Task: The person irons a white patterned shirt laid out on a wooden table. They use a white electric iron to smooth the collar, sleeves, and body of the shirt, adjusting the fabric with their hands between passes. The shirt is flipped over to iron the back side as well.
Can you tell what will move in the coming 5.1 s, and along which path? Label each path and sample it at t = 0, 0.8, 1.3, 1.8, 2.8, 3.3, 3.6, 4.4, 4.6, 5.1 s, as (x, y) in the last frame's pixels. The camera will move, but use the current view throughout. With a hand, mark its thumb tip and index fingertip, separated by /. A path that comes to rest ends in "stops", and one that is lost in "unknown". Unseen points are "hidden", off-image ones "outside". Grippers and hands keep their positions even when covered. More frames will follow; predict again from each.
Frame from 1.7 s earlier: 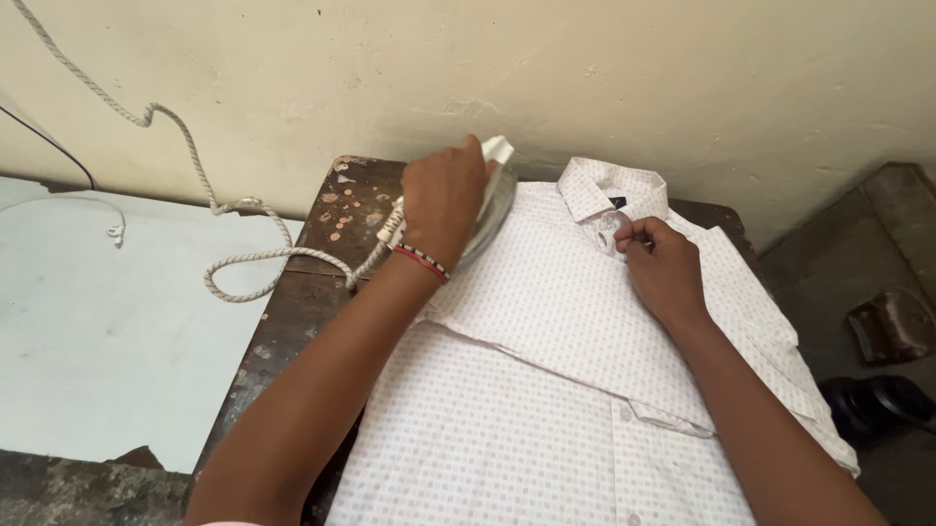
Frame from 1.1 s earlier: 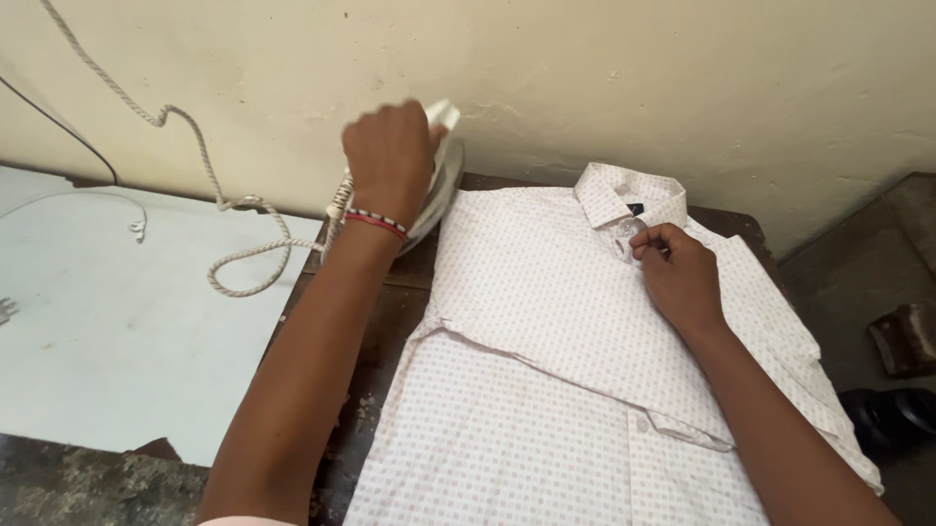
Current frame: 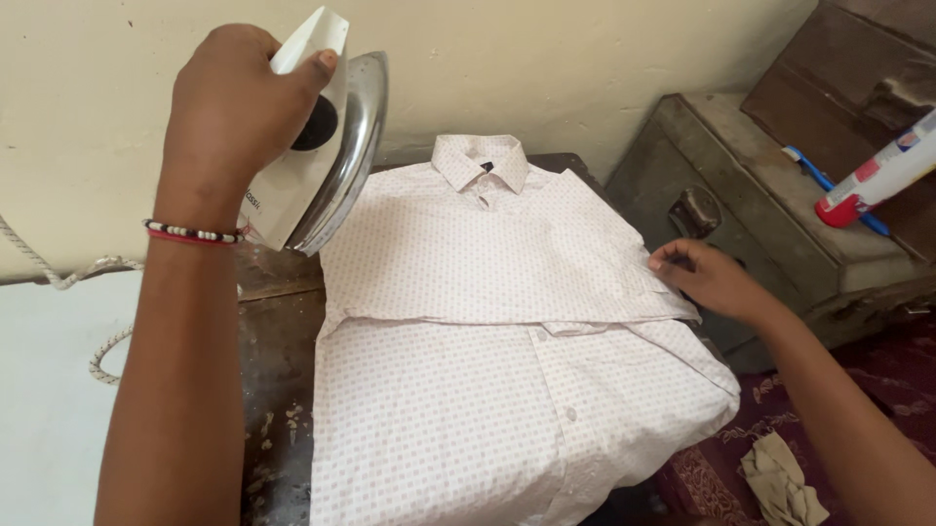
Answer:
white electric iron: (312, 149) (274, 135) (256, 127) (220, 134) (193, 134) (382, 238) (437, 297) (370, 266) (358, 267) (343, 253)
left hand: (329, 61)/(283, 99) (276, 41)/(232, 69) (257, 40)/(217, 76) (214, 41)/(170, 63) (187, 33)/(140, 60) (420, 168)/(390, 186) (477, 245)/(448, 252) (401, 201)/(380, 208) (388, 202)/(367, 206) (362, 190)/(344, 198)
right hand: (653, 268)/(654, 264) (695, 221)/(731, 216) (474, 181)/(492, 163) (482, 307)/(460, 280) (371, 279)/(369, 231) (488, 244)/(488, 235) (496, 232)/(487, 225) (474, 240)/(483, 232) (476, 228)/(481, 228) (474, 217)/(481, 214)

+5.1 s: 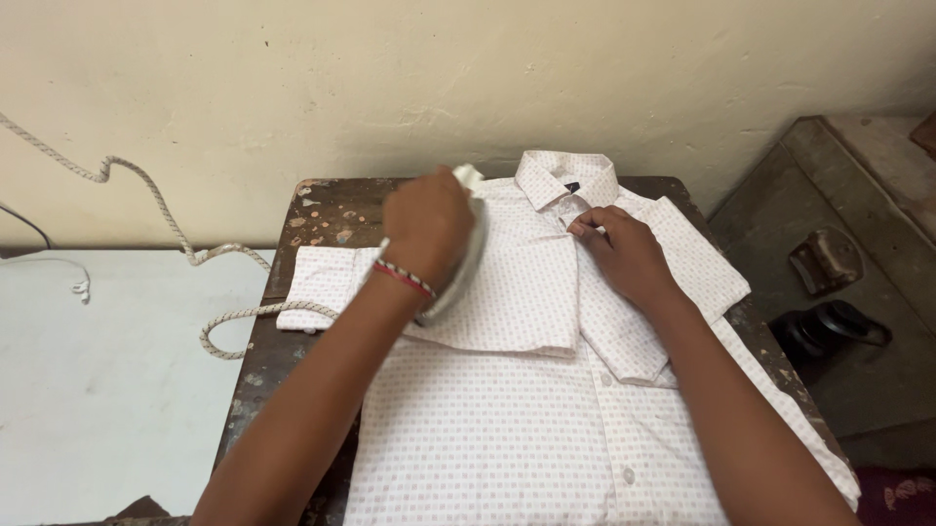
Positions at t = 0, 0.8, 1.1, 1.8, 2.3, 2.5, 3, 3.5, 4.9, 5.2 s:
white electric iron: (439, 251) (449, 216) (441, 227) (446, 231) (450, 233) (453, 235) stops
left hand: (466, 192)/(447, 198) (482, 143)/(447, 159) (478, 160)/(444, 172) (481, 166)/(447, 178) (487, 170)/(454, 181) (492, 173)/(458, 181) (494, 173)/(460, 182) stops
right hand: (574, 231)/(581, 228) (583, 246)/(581, 238) (583, 234)/(581, 227) (592, 228)/(578, 217) (582, 223)/(581, 224) (577, 218)/(576, 226) (578, 232)/(574, 228) (582, 235)/(581, 232) (581, 224)/(581, 217) (595, 223)/(591, 206)

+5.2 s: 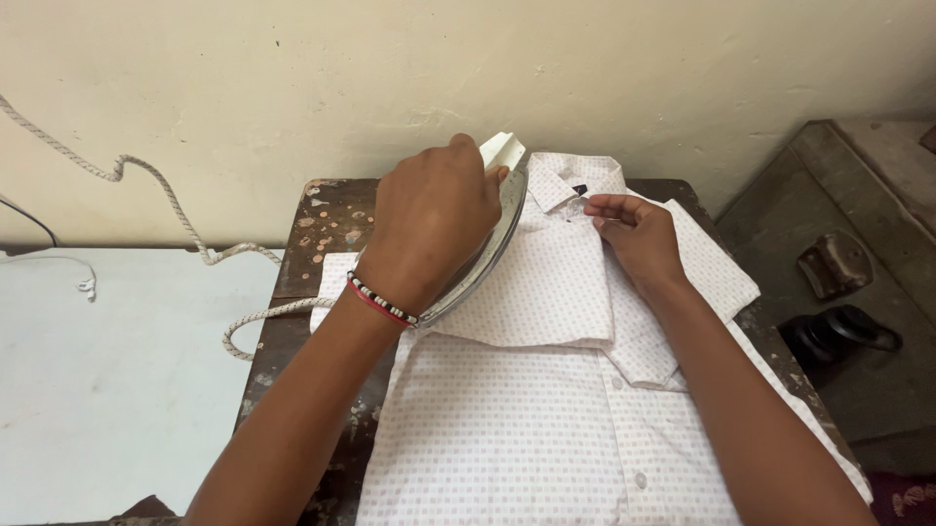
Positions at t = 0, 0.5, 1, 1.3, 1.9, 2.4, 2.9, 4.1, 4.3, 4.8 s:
white electric iron: (459, 238) (458, 235) (459, 236) (457, 235) (528, 296) (436, 247) (331, 178) (107, 147) (245, 152) (258, 172)
white patterned shirt: (581, 362) (583, 363) (580, 361) (581, 362) (582, 362) (569, 355) (569, 355) (569, 355) (564, 349) (559, 355)
left hand: (501, 172)/(466, 184) (500, 169)/(465, 182) (500, 171)/(466, 181) (501, 167)/(468, 179) (579, 250)/(550, 247) (461, 185)/(441, 190) (352, 106)/(321, 122) (129, 141)/(81, 143) (263, 156)/(225, 140) (265, 167)/(233, 156)
right hand: (595, 221)/(590, 204) (601, 215)/(597, 207) (595, 219)/(582, 205) (591, 222)/(586, 211) (598, 234)/(594, 228) (569, 243)/(584, 233) (561, 248)/(579, 235) (552, 235)/(581, 277) (531, 271)/(561, 286) (497, 222)/(515, 190)

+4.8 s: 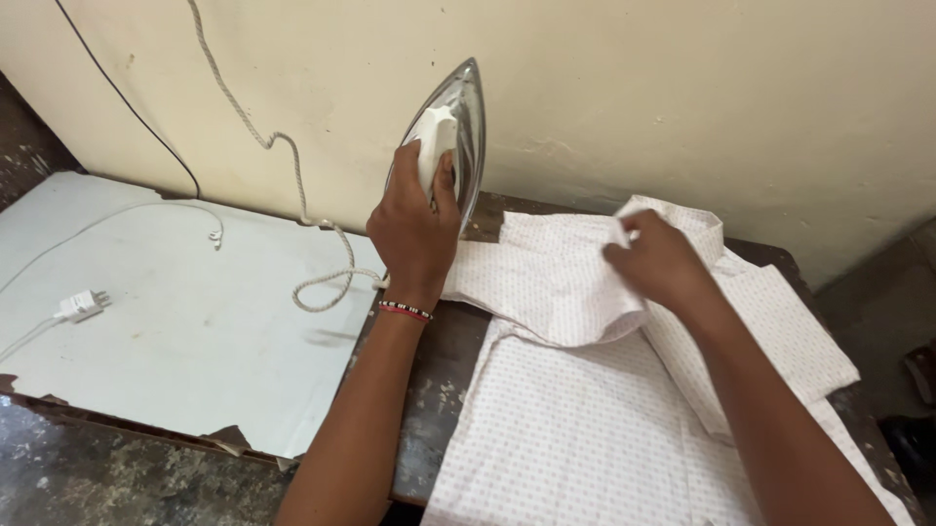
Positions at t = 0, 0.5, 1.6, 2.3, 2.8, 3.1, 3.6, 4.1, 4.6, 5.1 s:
white electric iron: (437, 164) (404, 156) (496, 298) (484, 235) (495, 250) (495, 268) (485, 244) (478, 243) (388, 195) (517, 255)
left hand: (445, 161)/(421, 148) (414, 151)/(389, 142) (527, 245)/(511, 249) (540, 178)/(514, 185) (518, 193)/(511, 203) (535, 221)/(531, 230) (507, 183)/(500, 188) (498, 184)/(493, 188) (410, 141)/(408, 150) (553, 203)/(544, 210)
right hand: (608, 251)/(628, 225) (484, 267)/(492, 248) (617, 293)/(596, 272) (581, 306)/(555, 286) (581, 306)/(560, 288) (582, 306)/(559, 292) (582, 308)/(560, 294) (568, 327)/(536, 307) (569, 326)/(545, 318) (561, 332)/(540, 321)

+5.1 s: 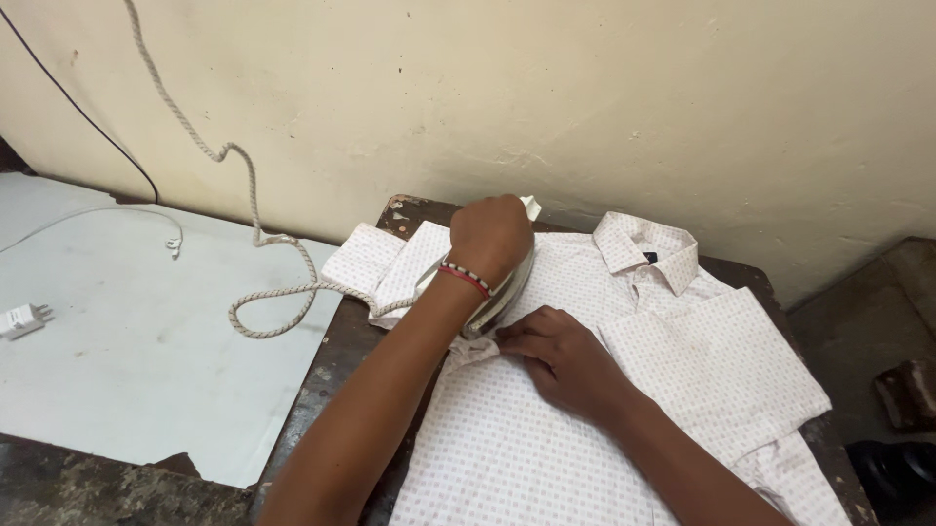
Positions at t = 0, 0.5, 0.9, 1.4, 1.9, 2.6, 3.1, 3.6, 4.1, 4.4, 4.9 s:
white electric iron: (483, 273) (433, 244) (427, 237) (477, 294) (412, 286) (289, 287) (266, 301) (270, 267) (310, 242) (318, 239) (318, 233)
left hand: (519, 220)/(511, 226) (447, 186)/(442, 189) (469, 179)/(451, 184) (520, 242)/(508, 250) (437, 224)/(422, 229) (301, 227)/(282, 235) (252, 242)/(239, 256) (268, 250)/(261, 243) (323, 247)/(305, 233) (325, 244)/(308, 231) (333, 249)/(345, 282)
right hand: (523, 359)/(501, 347) (520, 362)/(502, 351) (513, 377)/(483, 352) (497, 403)/(482, 389) (489, 399)/(480, 391) (488, 386)/(480, 383) (494, 383)/(477, 379) (492, 378)/(468, 349) (490, 363)/(480, 343) (494, 367)/(486, 349) (484, 366)/(471, 347)

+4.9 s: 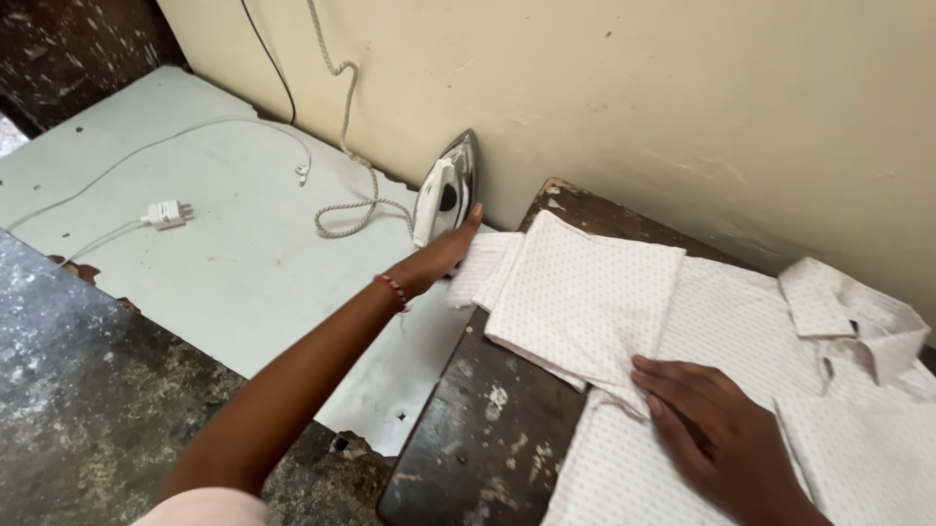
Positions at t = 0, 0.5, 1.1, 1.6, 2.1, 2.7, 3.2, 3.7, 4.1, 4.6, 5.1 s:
white patterned shirt: (739, 416) (790, 501) (737, 468) (740, 471) (765, 488) (748, 472) (763, 484) (763, 483) (772, 490) (765, 483) (781, 492)
left hand: (479, 214)/(474, 249) (737, 197)/(699, 228) (686, 332)/(689, 295) (688, 336)/(691, 293) (689, 335)/(690, 294) (717, 347)/(727, 318) (747, 353)/(732, 346) (742, 332)/(730, 326) (753, 345)/(738, 316) (775, 367)/(761, 346) (785, 365)/(773, 348)
right hand: (654, 406)/(642, 380) (757, 355)/(717, 347) (918, 343)/(882, 331) (757, 393)/(808, 352) (928, 365)/(893, 337) (828, 378)/(820, 359) (823, 370)/(809, 343) (832, 368)/(815, 348) (833, 366)/(813, 361) (847, 350)/(822, 349) (882, 350)/(856, 345)

